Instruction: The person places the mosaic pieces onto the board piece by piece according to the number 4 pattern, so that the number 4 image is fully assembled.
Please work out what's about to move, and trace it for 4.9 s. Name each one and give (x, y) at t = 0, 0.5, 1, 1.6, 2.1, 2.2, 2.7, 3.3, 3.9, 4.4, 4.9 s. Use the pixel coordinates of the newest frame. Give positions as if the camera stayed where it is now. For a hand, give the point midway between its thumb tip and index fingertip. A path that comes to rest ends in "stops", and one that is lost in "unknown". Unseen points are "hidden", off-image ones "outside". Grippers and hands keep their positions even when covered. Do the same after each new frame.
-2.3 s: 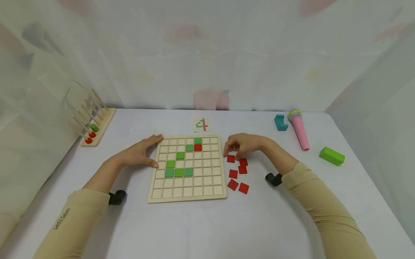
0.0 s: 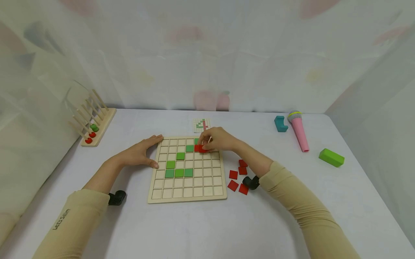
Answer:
red square mosaic tile: (243, 163) (243, 163) (243, 163) (243, 163) (243, 163) (243, 163) (243, 163) (243, 163) (243, 163) (244, 163) (242, 154)
right hand: (196, 147) (193, 152) (192, 154) (192, 154) (197, 149) (201, 147) (220, 149) (237, 158) (239, 165) (239, 165) (237, 156)

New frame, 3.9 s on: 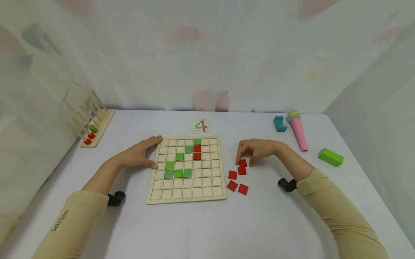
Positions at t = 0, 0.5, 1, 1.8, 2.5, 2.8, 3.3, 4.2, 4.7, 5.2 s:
red square mosaic tile: (243, 163) (243, 163) (241, 155) (223, 150) (207, 155) (201, 160) (198, 163) stops
right hand: (238, 165) (238, 165) (236, 157) (216, 149) (201, 153) (195, 156) (192, 160) (193, 162) (195, 159) (210, 152)

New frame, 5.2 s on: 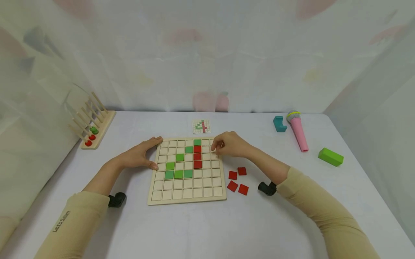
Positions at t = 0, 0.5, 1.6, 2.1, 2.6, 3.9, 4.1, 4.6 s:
red square mosaic tile: (242, 171) (242, 171) (242, 171) (242, 170) (239, 165) (205, 165) (200, 168) (197, 173)
right hand: (210, 152) (223, 159) (236, 172) (237, 171) (233, 165) (199, 164) (195, 166) (194, 170)

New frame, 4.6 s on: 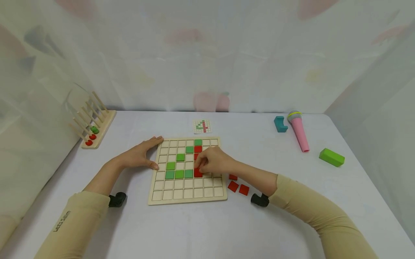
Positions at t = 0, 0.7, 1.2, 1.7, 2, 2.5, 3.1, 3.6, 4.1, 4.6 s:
red square mosaic tile: (233, 177) (233, 177) (233, 177) (233, 177) (233, 177) (233, 177) (233, 175) (234, 172) (228, 171) (216, 172)
right hand: (194, 170) (194, 171) (202, 165) (219, 167) (225, 170) (228, 175) (230, 176) (230, 172) (221, 170) (208, 171)

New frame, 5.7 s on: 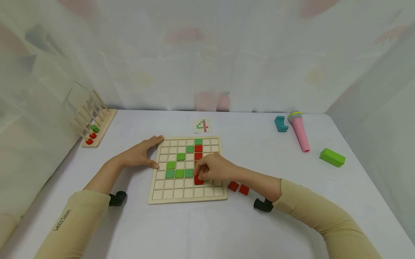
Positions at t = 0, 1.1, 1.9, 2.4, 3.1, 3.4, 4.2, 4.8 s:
red square mosaic tile: (233, 186) (233, 186) (233, 186) (233, 186) (232, 185) (232, 182) (229, 174) (213, 173)
right hand: (193, 178) (198, 176) (227, 179) (227, 186) (228, 187) (228, 184) (222, 173) (207, 172)

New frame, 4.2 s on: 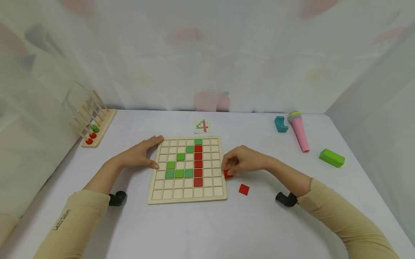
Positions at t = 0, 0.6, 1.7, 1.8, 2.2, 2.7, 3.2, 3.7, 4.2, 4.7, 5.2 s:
red square mosaic tile: (228, 174) (213, 173) (198, 190) stops
right hand: (221, 173) (207, 172) (194, 188) (194, 188) (195, 190) (196, 188) (208, 178) (224, 175) (237, 183) (239, 189) (239, 192)

